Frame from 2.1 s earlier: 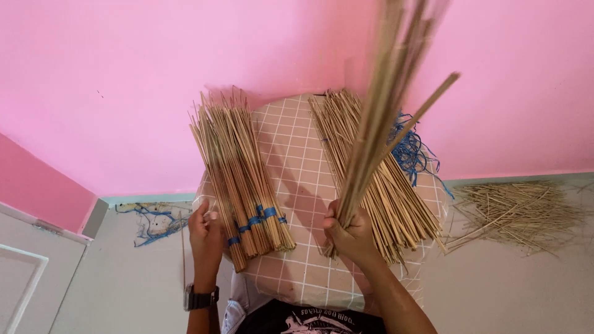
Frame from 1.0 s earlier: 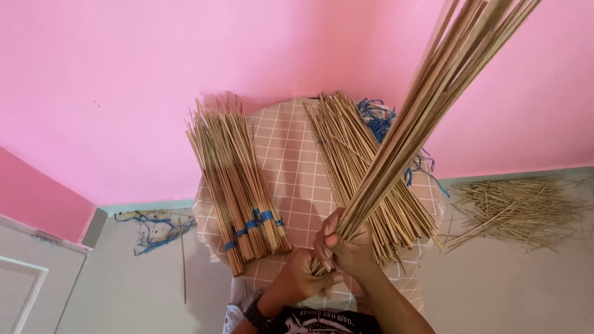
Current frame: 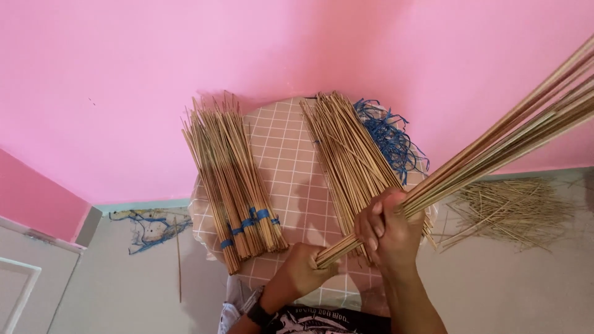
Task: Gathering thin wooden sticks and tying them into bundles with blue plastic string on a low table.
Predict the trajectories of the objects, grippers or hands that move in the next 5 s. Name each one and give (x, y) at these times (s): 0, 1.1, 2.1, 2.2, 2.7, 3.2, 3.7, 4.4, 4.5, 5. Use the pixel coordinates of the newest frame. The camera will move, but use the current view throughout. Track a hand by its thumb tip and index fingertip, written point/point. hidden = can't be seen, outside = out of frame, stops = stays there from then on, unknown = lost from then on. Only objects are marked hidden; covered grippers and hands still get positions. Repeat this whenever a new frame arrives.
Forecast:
bundle of thin wooden sticks: (455, 174) (383, 151) (386, 155) (383, 160) (436, 230) (435, 216) (385, 286) (387, 276) (394, 273) (374, 275)
left hand: (341, 269)/(324, 277) (242, 233)/(252, 210) (232, 230)/(243, 212) (234, 230)/(246, 213) (338, 252)/(326, 255) (314, 223)/(310, 216) (318, 226)/(313, 225) (349, 151)/(356, 151) (337, 124)/(355, 115) (361, 118)/(350, 128)
right hand: (401, 196)/(380, 213) (315, 211)/(327, 224) (319, 216)/(328, 229) (318, 219)/(327, 234) (397, 219)/(385, 246) (349, 302)/(341, 283) (349, 272)/(338, 235) (379, 273)/(366, 273) (387, 271)/(370, 265) (369, 276)/(358, 268)

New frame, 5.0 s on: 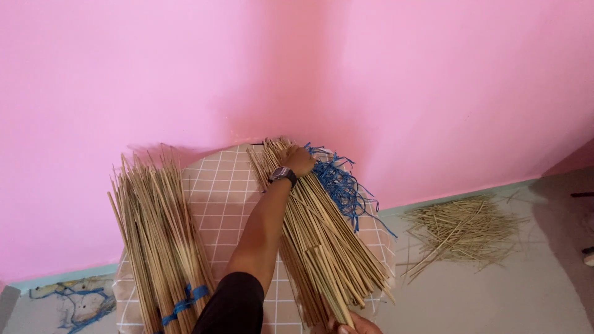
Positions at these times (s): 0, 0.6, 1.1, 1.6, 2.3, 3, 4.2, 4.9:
bundle of thin wooden sticks: (346, 323) (336, 315) outside outside outside outside outside outside
piece of blue plastic string: hidden (265, 175) (254, 307) (259, 319) (235, 314) (246, 319) outside (256, 288)
left hand: (314, 157)/(305, 169) (257, 186)/(260, 172) (262, 302)/(250, 272) (236, 288)/(256, 285) (230, 288)/(244, 295) (210, 331)/(215, 325) (242, 328)/(248, 331) (244, 306)/(247, 305)
right hand: (341, 326)/(330, 317) (321, 306)/(309, 270) (271, 324)/(260, 285) (259, 329)/outside (240, 333)/(237, 290) (249, 328)/(241, 292) outside (264, 294)/(252, 286)

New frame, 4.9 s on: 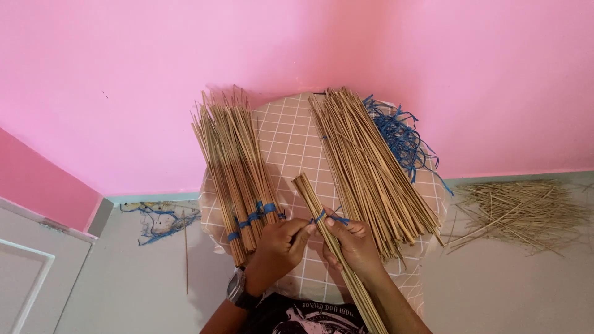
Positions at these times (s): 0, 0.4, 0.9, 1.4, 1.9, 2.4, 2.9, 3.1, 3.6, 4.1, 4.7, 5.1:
bundle of thin wooden sticks: (350, 276) (350, 275) (352, 272) (351, 260) (336, 268) (339, 266) (342, 265) (345, 266) (344, 264) (334, 269) (327, 282) (307, 291)
piece of blue plastic string: (321, 217) (322, 218) (323, 214) (324, 197) (308, 210) (314, 205) (314, 206) (316, 206) (317, 204) (313, 217) (296, 227) (276, 247)
left hand: (312, 228)/(313, 229) (263, 157)/(299, 144) (284, 167)/(312, 164) (309, 193)/(315, 177) (298, 214)/(306, 220) (305, 210)/(311, 228) (303, 211)/(305, 228) (302, 206)/(304, 228) (298, 208)/(301, 225) (304, 226)/(297, 239) (278, 222)/(288, 221) (280, 242)/(289, 234)
right hand: (328, 223)/(315, 216) (333, 222)/(323, 237) (336, 219)/(323, 208) (330, 206)/(321, 207) (320, 209)/(313, 208) (318, 212)/(316, 202) (326, 195)/(323, 194) (328, 193)/(330, 194) (330, 195)/(333, 189) (325, 210)/(318, 216) (302, 232)/(298, 221) (286, 257)/(299, 248)

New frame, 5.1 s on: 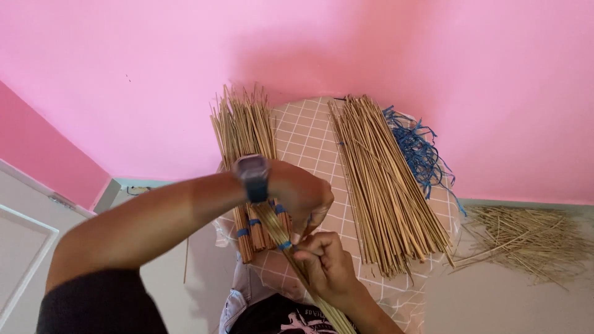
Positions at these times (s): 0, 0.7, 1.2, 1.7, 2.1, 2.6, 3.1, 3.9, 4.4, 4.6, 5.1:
bundle of thin wooden sticks: (314, 292) (351, 262) (357, 270) (339, 273) (339, 270) (342, 272) (345, 270) (344, 268) (347, 271) stops
piece of blue plastic string: (287, 245) (333, 209) (339, 226) (315, 214) (313, 208) (314, 207) (318, 207) (316, 206) (322, 211) stops
left hand: (291, 241)/(300, 233) (321, 209)/(324, 205) (329, 229)/(323, 228) (318, 222)/(309, 229) (312, 217)/(311, 212) (313, 218)/(316, 213) (315, 214)/(320, 216) (318, 208)/(320, 205) (322, 201)/(320, 202) (324, 203)/(317, 202) (322, 207)/(317, 208)
right hand: (296, 255)/(310, 248) (353, 214)/(348, 207) (357, 227)/(353, 230) (316, 223)/(315, 209) (318, 211)/(319, 197) (315, 212)/(314, 211) (320, 209)/(324, 196) (318, 210)/(318, 202) (319, 216)/(320, 201) (319, 218)/(322, 208) (324, 210)/(321, 209)

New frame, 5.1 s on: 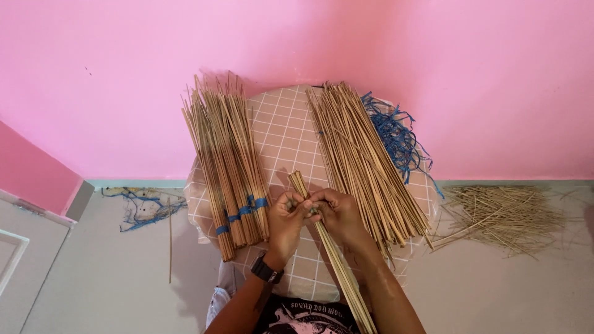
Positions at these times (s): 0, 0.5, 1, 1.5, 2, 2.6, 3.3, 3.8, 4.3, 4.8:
piece of blue plastic string: (311, 208) (310, 204) (310, 203) (311, 202) stops
left hand: (309, 200)/(303, 201) (311, 206)/(309, 199) (309, 203)/(312, 199) (311, 200)/(315, 198) (304, 199)/(310, 201) (308, 198)/(312, 201) (306, 197)/(307, 196) (318, 198)/(318, 207) (307, 203)/(313, 200) (316, 198)/(311, 208)
right hand: (311, 204)/(308, 203) (314, 200)/(310, 200) (311, 204)/(313, 184) (312, 201)/(315, 188) (317, 200)/(311, 193) (315, 200)/(314, 193) (320, 201)/(315, 188) (318, 197)/(316, 186) (317, 198)/(318, 185) (315, 199)/(317, 190)

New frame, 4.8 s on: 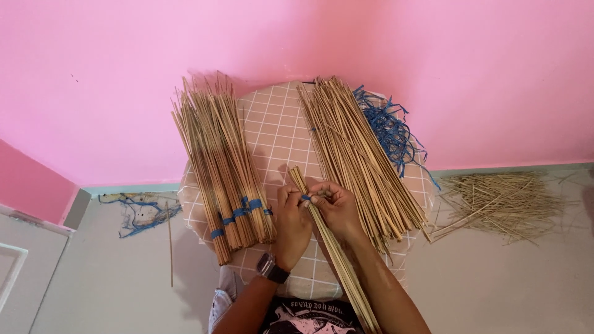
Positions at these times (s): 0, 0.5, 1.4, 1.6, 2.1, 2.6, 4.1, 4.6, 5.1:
bundle of thin wooden sticks: (339, 261) (335, 259) (333, 259) (338, 258) (332, 261) (337, 260) (335, 242) stops
left hand: (308, 197)/(304, 208) (300, 197)/(302, 205) (297, 201)/(306, 201) (302, 199)/(307, 198) (297, 203)/(300, 207) (296, 202)/(300, 205) (304, 188)/(311, 186) (306, 194)/(309, 196) (292, 184)/(304, 186)
right hand: (308, 199)/(310, 189) (307, 198)/(304, 191) (304, 204)/(302, 199) (311, 195)/(308, 194) (309, 198)/(302, 203) (316, 206)/(304, 203) (313, 196)/(306, 193) (316, 201)/(313, 198) (310, 196)/(311, 197)

